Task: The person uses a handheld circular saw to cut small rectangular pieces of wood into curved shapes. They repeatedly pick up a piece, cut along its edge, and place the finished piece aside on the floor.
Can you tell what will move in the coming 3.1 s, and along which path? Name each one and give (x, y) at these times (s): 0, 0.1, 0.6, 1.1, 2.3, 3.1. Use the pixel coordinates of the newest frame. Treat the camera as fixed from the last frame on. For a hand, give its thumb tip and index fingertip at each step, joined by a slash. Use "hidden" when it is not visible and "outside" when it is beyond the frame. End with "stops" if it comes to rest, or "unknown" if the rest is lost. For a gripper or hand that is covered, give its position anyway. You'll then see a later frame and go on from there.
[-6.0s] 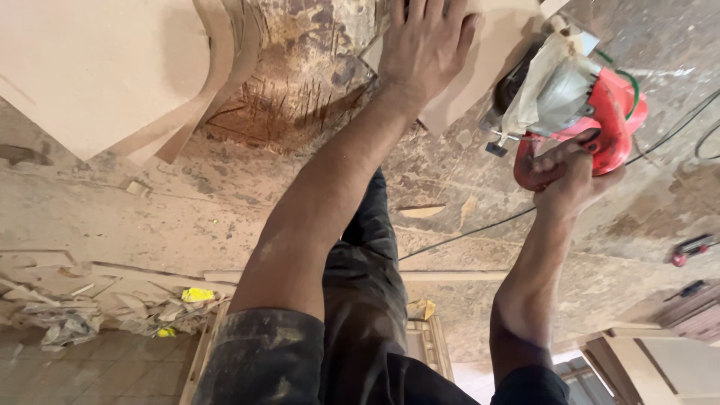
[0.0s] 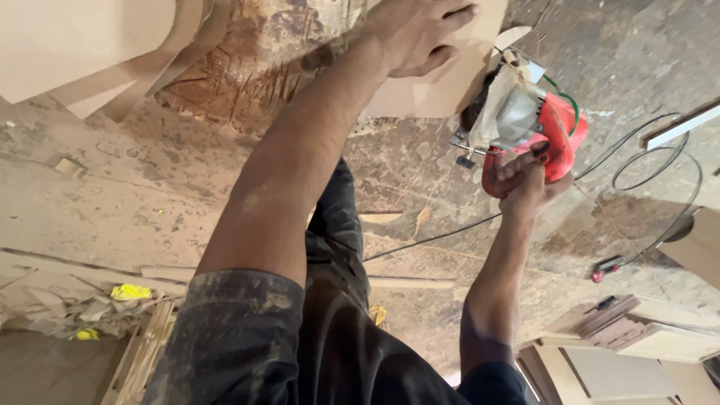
red handheld circular saw: (524, 124) (530, 118) (541, 173) (542, 193) (541, 175) (500, 221)
square tan wooden board: (441, 62) (441, 60) (437, 50) (415, 65) hidden hidden
square tan wooden board: hidden hidden outside outside outside (378, 31)
left hand: (453, 51)/(471, 7) (449, 51)/(467, 7) (412, 108)/(417, 34) (375, 90)/(392, 75) outside (337, 80)/(335, 80)
right hand: (531, 160)/(537, 144) (539, 156)/(544, 140) (569, 181)/(560, 164) (585, 181)/(572, 160) (582, 197)/(573, 199) (535, 238)/(534, 211)

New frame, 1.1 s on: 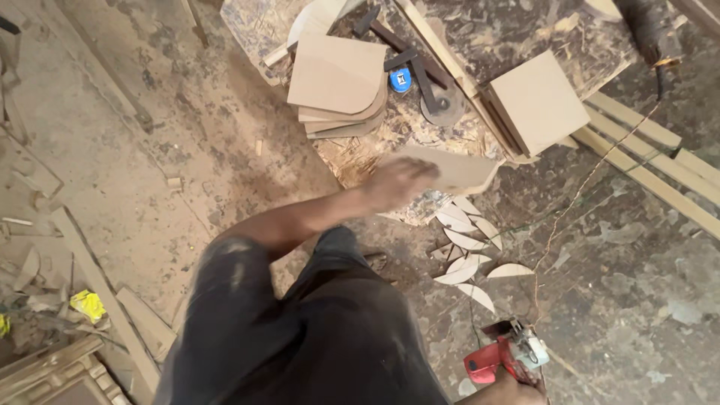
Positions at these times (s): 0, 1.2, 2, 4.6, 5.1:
red handheld circular saw: (509, 354) (509, 333) (468, 368) (466, 273) (464, 266)
square tan wooden board: (444, 171) outside hidden hidden hidden
square tan wooden board: (539, 101) (548, 92) (432, 166) hidden (446, 219)
left hand: (422, 176)/(432, 176) (506, 90)/(488, 65) (397, 193)/(396, 193) unknown
right hand: (544, 355)/(536, 334) (540, 367)/(532, 365) (496, 398)/(500, 373) (465, 291)/(463, 294) (466, 286)/(465, 287)

